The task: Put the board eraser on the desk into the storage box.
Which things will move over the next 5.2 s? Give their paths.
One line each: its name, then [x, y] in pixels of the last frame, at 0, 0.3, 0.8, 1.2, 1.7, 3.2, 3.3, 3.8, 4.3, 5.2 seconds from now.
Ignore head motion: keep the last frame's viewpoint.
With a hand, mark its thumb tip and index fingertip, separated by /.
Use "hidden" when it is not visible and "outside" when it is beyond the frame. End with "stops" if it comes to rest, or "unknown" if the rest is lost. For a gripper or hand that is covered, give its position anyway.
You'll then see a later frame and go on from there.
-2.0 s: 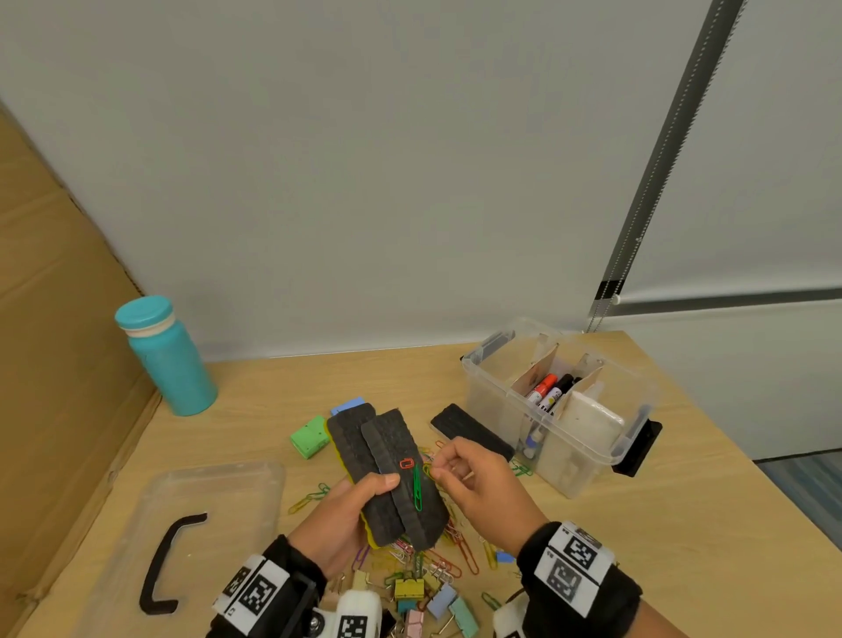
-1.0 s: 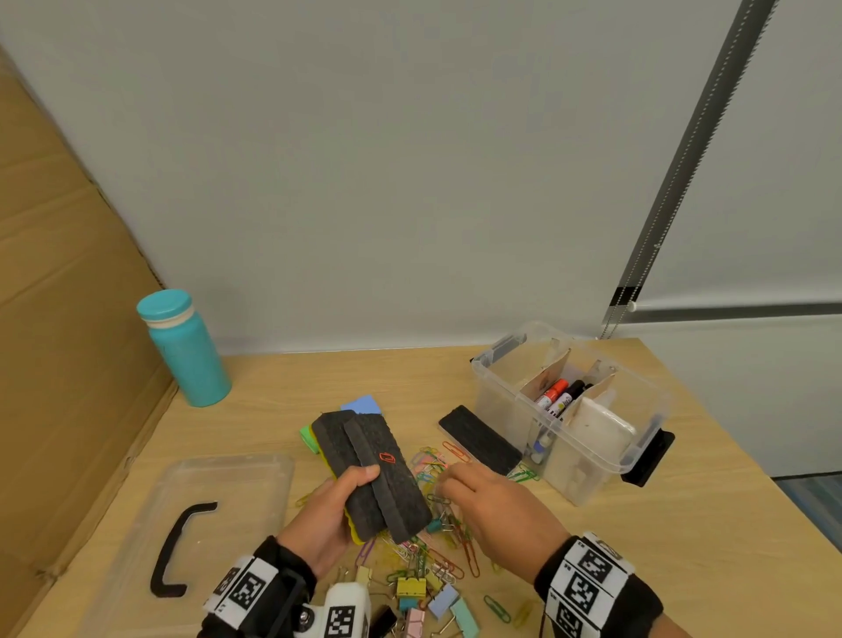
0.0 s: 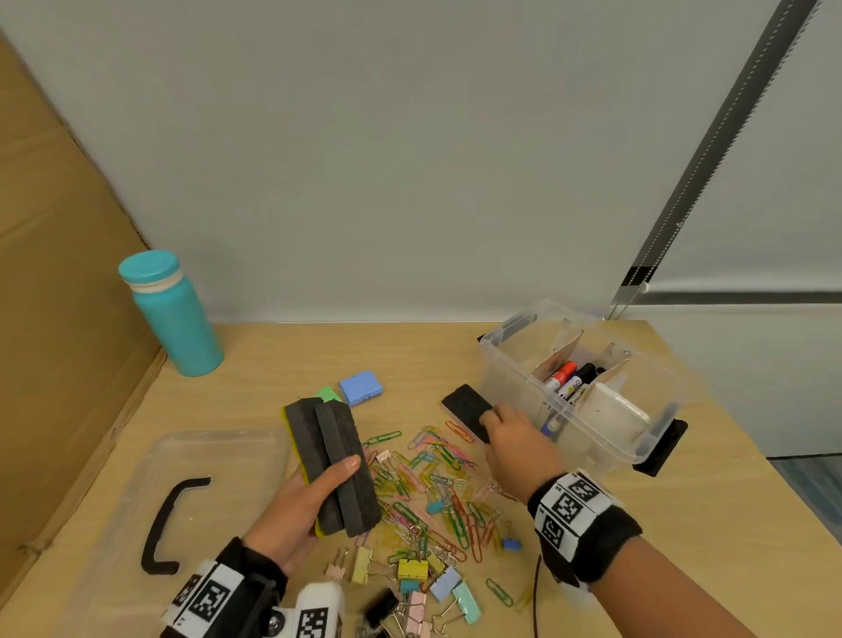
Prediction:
yellow board eraser with dark felt: [309, 458] [305, 464] [313, 462] [342, 451] [358, 458] [417, 441] [398, 445] [353, 453] [357, 451] [591, 309]
blue board eraser with dark felt: [349, 467] [342, 476] [352, 475] [380, 466] [393, 469] [490, 405] [522, 337] [529, 334] [519, 360] [528, 363]
board eraser with purple and orange label: [471, 412] [469, 411] [472, 430] [542, 344] [529, 343] hidden [504, 390] [504, 390] hidden hidden
left hand: [359, 477]/[363, 446] [356, 479]/[354, 454] [362, 472]/[366, 457] [397, 459]/[393, 449] [427, 463]/[405, 446] [473, 489]/[422, 431] [456, 496]/[402, 439] [395, 497]/[361, 452] [394, 491]/[364, 447] [513, 332]/[486, 327]
right hand: [487, 439]/[477, 414] [481, 432]/[482, 410] [461, 464]/[487, 422] [558, 321]/[565, 325] [549, 317]/[555, 307] [526, 386]/[506, 355] [553, 325]/[538, 292] [547, 313]/[540, 289] [550, 337]/[539, 319] [615, 298]/[611, 294]

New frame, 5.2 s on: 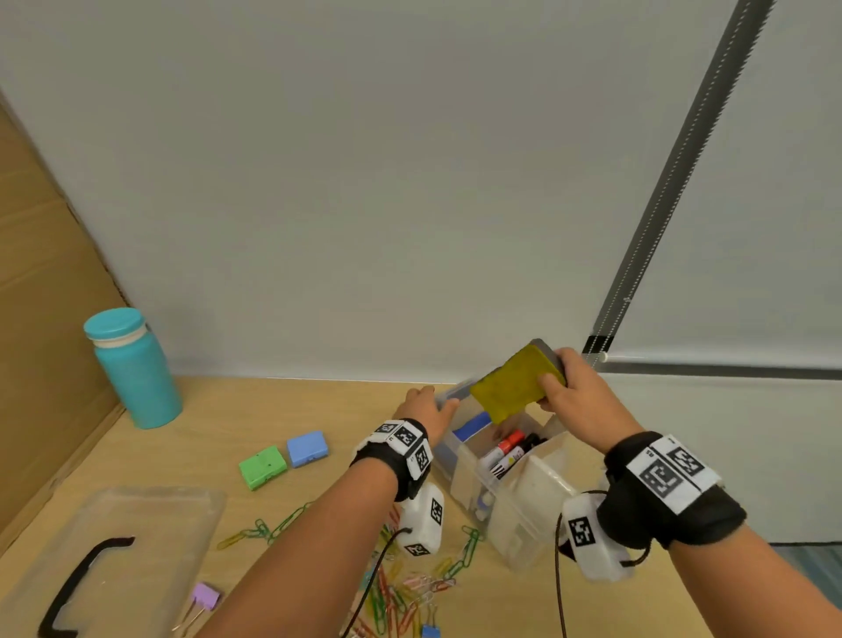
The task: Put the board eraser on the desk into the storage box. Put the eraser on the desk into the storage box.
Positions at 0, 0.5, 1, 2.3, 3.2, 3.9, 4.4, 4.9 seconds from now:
yellow board eraser with dark felt: [516, 381] [460, 406] [453, 417] [448, 430] stops
small green eraser: [263, 466] [263, 466] [263, 466] [271, 464] [258, 433] [261, 477] [403, 427] [461, 389]
small blue eraser: [307, 447] [307, 447] [307, 447] [302, 449] [447, 396] [442, 442] stops
clear plastic storage box: [513, 471] [495, 466] [490, 469] [477, 467] stops
left hand: [454, 399]/[434, 392] [419, 413]/[411, 417] [419, 423]/[412, 417] [267, 485]/[263, 448] [258, 457]/[260, 418] [264, 506]/[264, 457] [411, 453]/[402, 400] [434, 426]/[426, 395]
right hand: [538, 372]/[537, 368] [477, 384]/[477, 371] [475, 395]/[472, 379] [326, 476]/[300, 432] [448, 403]/[454, 374] [449, 425]/[443, 409] [420, 419]/[418, 417] [469, 388]/[470, 373]

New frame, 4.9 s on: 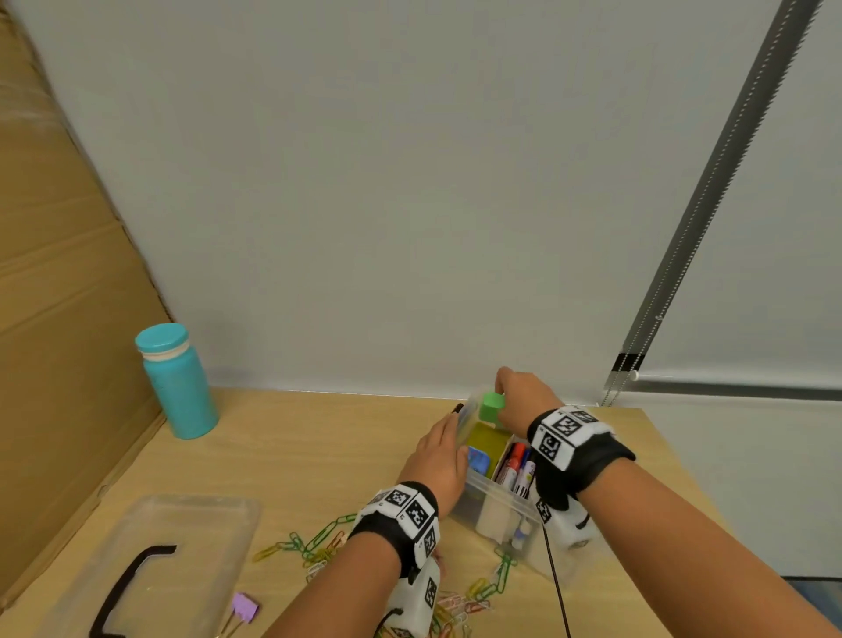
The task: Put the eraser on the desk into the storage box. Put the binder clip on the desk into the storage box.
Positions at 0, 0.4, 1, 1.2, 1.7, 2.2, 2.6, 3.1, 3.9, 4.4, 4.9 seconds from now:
small green eraser: [492, 406] [488, 436] stops
bright yellow binder clip: outside outside outside outside outside outside [340, 618] [263, 578] hidden hidden hidden
pale yellow binder clip: outside outside outside outside outside outside outside outside outside [319, 601] [373, 593]
small teal binder clip: [392, 600] [392, 600] [392, 600] [392, 600] [392, 600] [389, 601] [401, 570] hidden hidden [575, 490] hidden
small pale pink binder clip: [348, 537] [348, 537] [348, 537] [348, 537] [348, 537] [348, 537] [348, 537] [348, 537] [396, 550] [550, 477] hidden
left hand: [466, 444]/[457, 412] [466, 444]/[457, 413] [467, 447]/[457, 413] [469, 447]/[457, 415] [323, 559]/[342, 538] outside [336, 625]/[363, 586] [271, 596]/[273, 573] outside/[318, 630] [326, 621]/[329, 582] [381, 612]/[379, 579]
right hand: [501, 406]/[500, 391] [494, 416]/[494, 410] [490, 437]/[488, 434] [493, 428]/[483, 426] [477, 487]/[463, 483] [395, 602]/[375, 575] [401, 574]/[400, 568] [357, 533]/[362, 531] [390, 558]/[391, 552] [547, 488]/[552, 471] [610, 450]/[588, 434]

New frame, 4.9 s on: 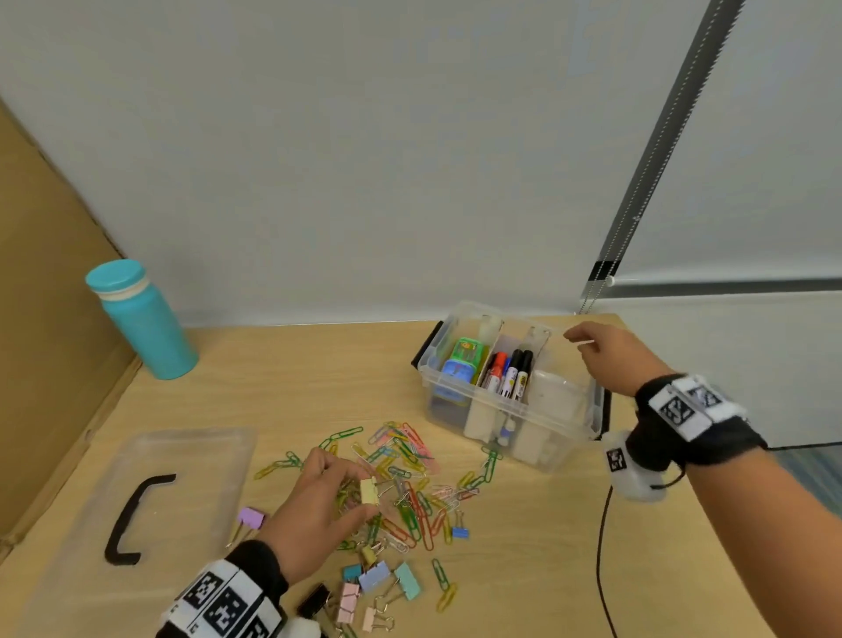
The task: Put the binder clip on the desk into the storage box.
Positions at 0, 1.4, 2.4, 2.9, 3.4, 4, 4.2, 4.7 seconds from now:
purple binder clip: [251, 518] [251, 518] [251, 518] [251, 518] [263, 527] [274, 513] [279, 512] [351, 477]
small blue binder clip: [460, 533] [461, 531] [255, 485] hidden hidden hidden hidden [322, 487]
small pale pink binder clip: [288, 559] [288, 559] [289, 559] [330, 488] hidden hidden hidden hidden
black binder clip: [313, 601] [313, 601] [313, 601] [313, 601] [313, 601] [311, 564] [323, 521] [575, 349]
left hand: [379, 505]/[374, 479] [463, 524]/[474, 515] [250, 495]/[260, 476] [211, 494]/[233, 498] [264, 525]/[249, 507] [276, 514]/[271, 497] [279, 512]/[280, 508] [344, 476]/[345, 476]
right hand: [587, 347]/[566, 336] [588, 400]/[596, 365] [315, 554]/[285, 542] [326, 492]/[317, 494] [325, 611]/[332, 573] [317, 600]/[329, 575] [309, 526]/[322, 517] [577, 335]/[577, 349]

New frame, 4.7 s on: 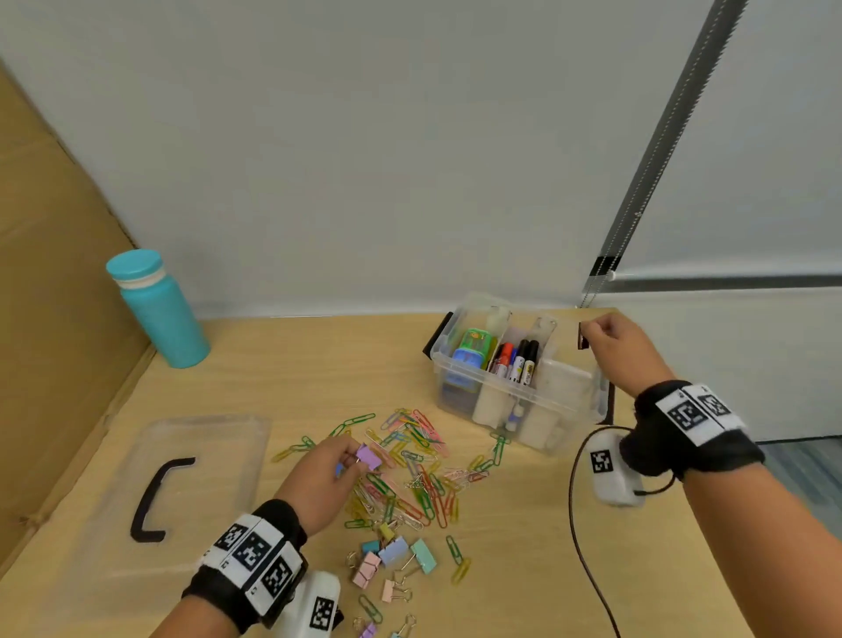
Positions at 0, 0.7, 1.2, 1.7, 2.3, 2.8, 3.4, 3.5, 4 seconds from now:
purple binder clip: [368, 458] [455, 440] hidden hidden hidden hidden hidden hidden hidden
left hand: [362, 457]/[362, 458] [451, 441]/[453, 442] [582, 348]/[574, 336] [527, 348]/[547, 340] [378, 568]/[378, 537] [364, 569]/[379, 546] [333, 504]/[343, 515] [346, 516]/[352, 518] [364, 543]/[376, 526]
right hand: [585, 323]/[584, 336] [595, 384]/[598, 356] [598, 387]/[596, 354] [596, 389]/[598, 357] [442, 528]/[425, 509] [421, 564]/[403, 539] [412, 526]/[420, 530] [384, 548]/[407, 533] [389, 554]/[403, 530]

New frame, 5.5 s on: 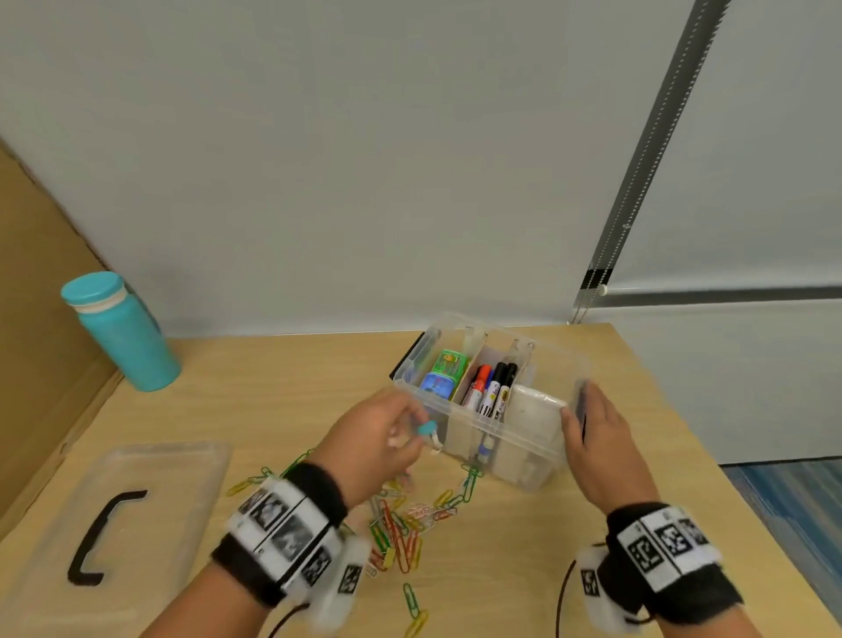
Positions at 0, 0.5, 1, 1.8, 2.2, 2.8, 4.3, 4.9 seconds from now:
small light blue binder clip: outside outside outside outside outside outside [409, 554] [534, 482]
small violet binder clip: outside outside outside outside outside outside outside [348, 590]
left hand: [428, 438]/[431, 425] [552, 396]/[546, 377] [519, 386]/[527, 375] outside/[292, 617] [264, 572]/[273, 569] outside/[229, 632] outside [370, 600]/[362, 592]
right hand: [565, 412]/[584, 381] [571, 416]/[585, 380] [574, 417]/[587, 384] outside/[316, 631] [340, 620]/[344, 633] outside [382, 559]/[392, 549] [497, 483]/[501, 487]

